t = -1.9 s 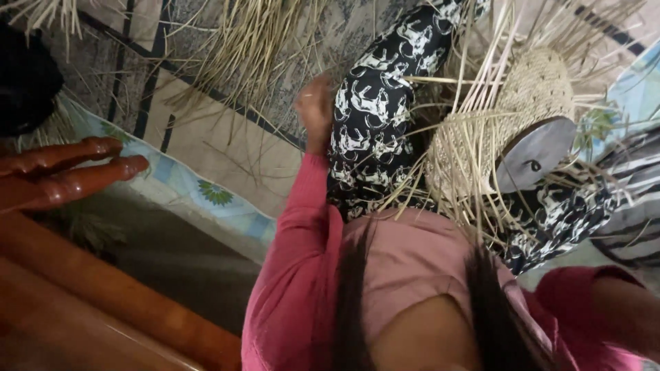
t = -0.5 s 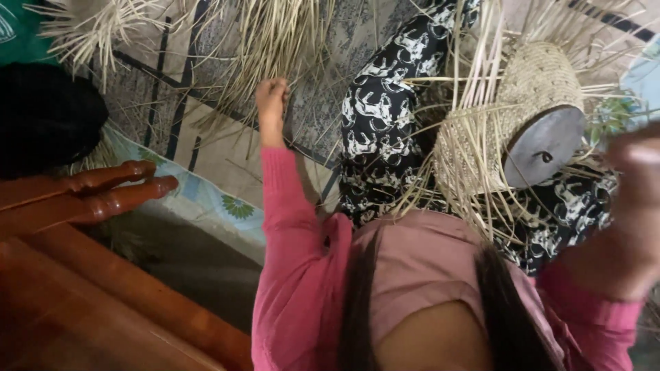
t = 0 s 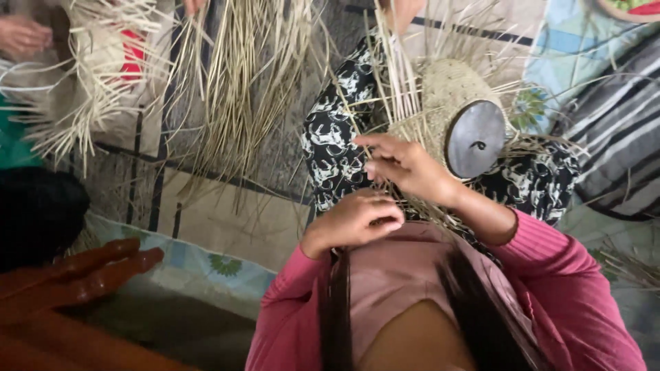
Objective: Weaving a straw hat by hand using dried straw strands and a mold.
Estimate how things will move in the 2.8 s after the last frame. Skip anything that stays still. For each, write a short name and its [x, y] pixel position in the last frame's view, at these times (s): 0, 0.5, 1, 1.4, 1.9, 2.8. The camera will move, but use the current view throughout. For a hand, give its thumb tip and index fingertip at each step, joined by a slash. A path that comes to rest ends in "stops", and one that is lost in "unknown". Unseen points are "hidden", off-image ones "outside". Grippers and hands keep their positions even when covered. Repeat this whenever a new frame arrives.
single dried straw strand: [356, 129] [310, 167] [242, 121] [331, 129] [354, 113] [362, 133]
left hand: [397, 224]/[395, 223] [223, 118]/[221, 104] [302, 101]/[303, 85] [413, 120]/[411, 117] [346, 121]/[357, 116] [388, 125]/[390, 126]
right hand: [374, 164]/[357, 140] [413, 197]/[376, 185] [574, 95]/[549, 57] [415, 101]/[414, 105] [418, 105]/[420, 107] [412, 113]/[421, 118]

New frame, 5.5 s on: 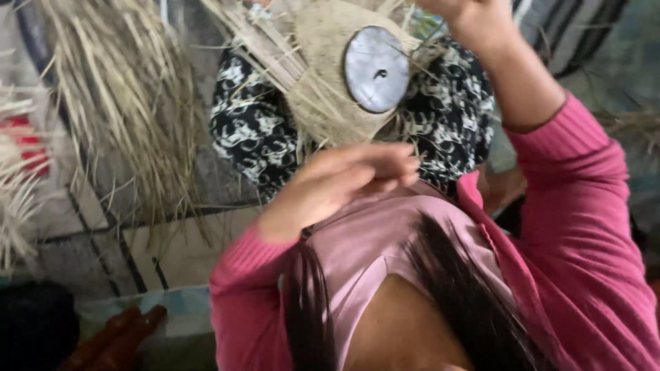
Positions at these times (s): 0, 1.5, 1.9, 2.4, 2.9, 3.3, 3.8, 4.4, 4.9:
partly woven straw hat on a mold: [345, 70] [352, 100] [344, 103] [344, 102] [347, 102] [345, 99] [351, 91] stops
single dried straw strand: hidden [302, 103] [277, 133] [280, 129] [285, 125] [303, 105] [307, 98] [313, 93] [310, 99]
left hand: [360, 164]/[389, 148] [289, 123]/[294, 125] [261, 154]/[266, 156] [258, 159]/[263, 161] [256, 155]/[257, 163] [289, 123]/[283, 125] [294, 116]/[298, 122] [303, 109]/[306, 111] [304, 111]/[305, 116]
right hand: [414, 5]/outside [320, 83]/[315, 84] [324, 77]/[319, 83] [331, 63]/[329, 69] [342, 69]/[336, 79] [339, 70]/[335, 81] [341, 71]/[337, 80] [332, 77]/[327, 79] [330, 86]/[327, 85]

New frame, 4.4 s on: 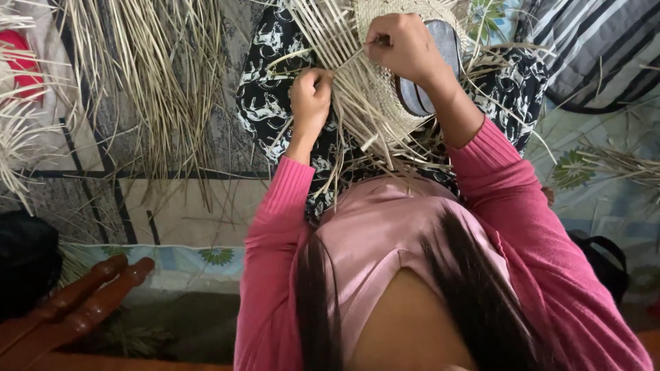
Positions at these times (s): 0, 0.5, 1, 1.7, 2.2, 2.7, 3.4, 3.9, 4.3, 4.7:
partly woven straw hat on a mold: [395, 70] [392, 70] [396, 67] [411, 59] stops
left hand: [331, 77]/[333, 79] [332, 78]/[333, 84] [332, 82]/[334, 85] [338, 92]/[337, 88] [328, 88]/[333, 91] [340, 87]/[337, 80] [334, 77]/[337, 79] [342, 76]/[340, 81] [334, 70]/[337, 80] [348, 76]/[343, 76]
right hand: [372, 46]/[367, 46] [368, 55]/[365, 54] [341, 90]/[333, 77] [337, 84]/[340, 76] [348, 98]/[344, 89] [332, 60]/[341, 62] [369, 95]/[346, 83] [335, 58]/[342, 52] [346, 79]/[347, 77] [334, 43]/[336, 46]

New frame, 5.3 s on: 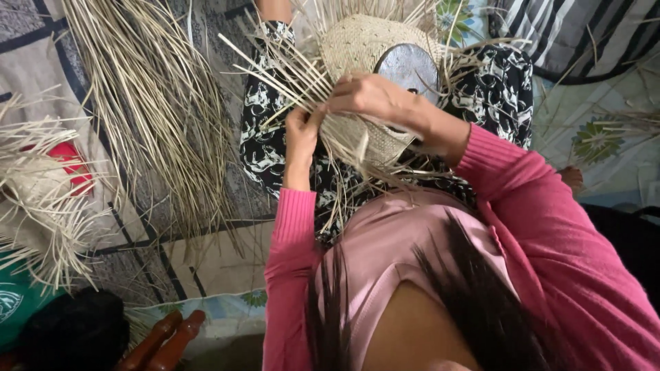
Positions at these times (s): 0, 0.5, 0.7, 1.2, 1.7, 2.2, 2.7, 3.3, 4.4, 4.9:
partly woven straw hat on a mold: [375, 87] [379, 87] [378, 82] [366, 75] [366, 74] [376, 84] stops
left hand: [324, 107]/[325, 107] [332, 104]/[330, 96] [324, 102]/[326, 99] [318, 103]/[321, 104] [322, 102]/[324, 103] [330, 103]/[320, 92] [323, 103]/[327, 103] [327, 106]/[329, 97] [327, 106]/[332, 107] [327, 108]/[329, 110]
right hand: [345, 123]/[330, 108] [326, 89]/[327, 82] [325, 91]/[325, 86] [329, 117]/[328, 112] [330, 114]/[326, 109] [321, 71]/[320, 72] [326, 76]/[336, 79] [326, 84]/[353, 88] [328, 83]/[340, 84] [342, 85]/[344, 83]

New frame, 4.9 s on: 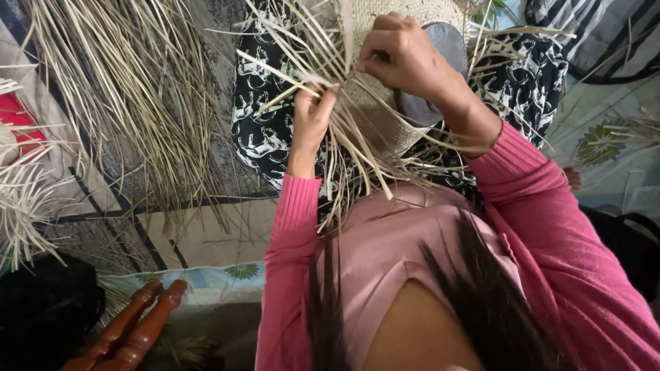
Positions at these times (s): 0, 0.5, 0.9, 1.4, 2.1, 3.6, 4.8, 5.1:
left hand: [340, 88]/[341, 91] [331, 86]/[338, 94] [340, 100]/[342, 85] [336, 91]/[338, 92] [333, 85]/[338, 79] [336, 86]/[337, 86] [337, 93]/[337, 100] [343, 94]/[343, 96]
right hand: [363, 64]/[366, 63] [367, 32]/[377, 31] [331, 68]/[336, 61] [355, 66]/[354, 60] [334, 65]/[330, 63] [366, 54]/[363, 64] [357, 44]/[372, 52] [339, 79]/[351, 65]

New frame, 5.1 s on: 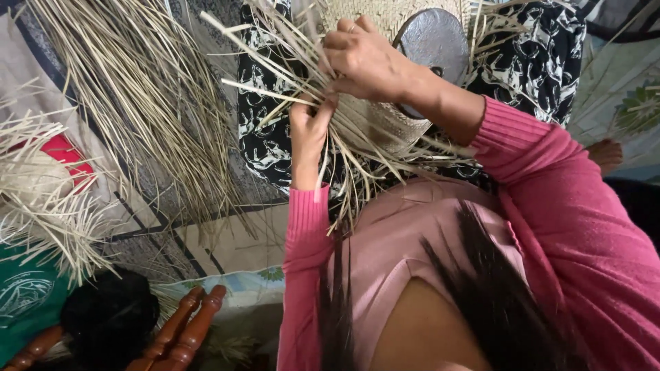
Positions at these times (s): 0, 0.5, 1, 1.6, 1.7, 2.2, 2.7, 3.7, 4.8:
partly woven straw hat on a mold: [393, 64] [392, 62] [392, 62] [394, 63] [392, 63] [400, 61] [394, 67] [396, 64] [387, 39]
left hand: [335, 101]/[335, 102] [329, 95]/[335, 90] [334, 93]/[335, 89] [333, 92]/[335, 97] [331, 90]/[333, 91] [342, 98]/[335, 83] [330, 100]/[334, 96] [338, 103]/[336, 92] [333, 97]/[333, 90]
right hand: [329, 87]/[338, 72] [334, 87]/[334, 86] [344, 104]/[346, 96] [354, 113]/[361, 104] [355, 125]/[365, 108] [316, 67]/[322, 66] [339, 66]/[347, 62] [345, 70]/[360, 71] [362, 88]/[362, 91]

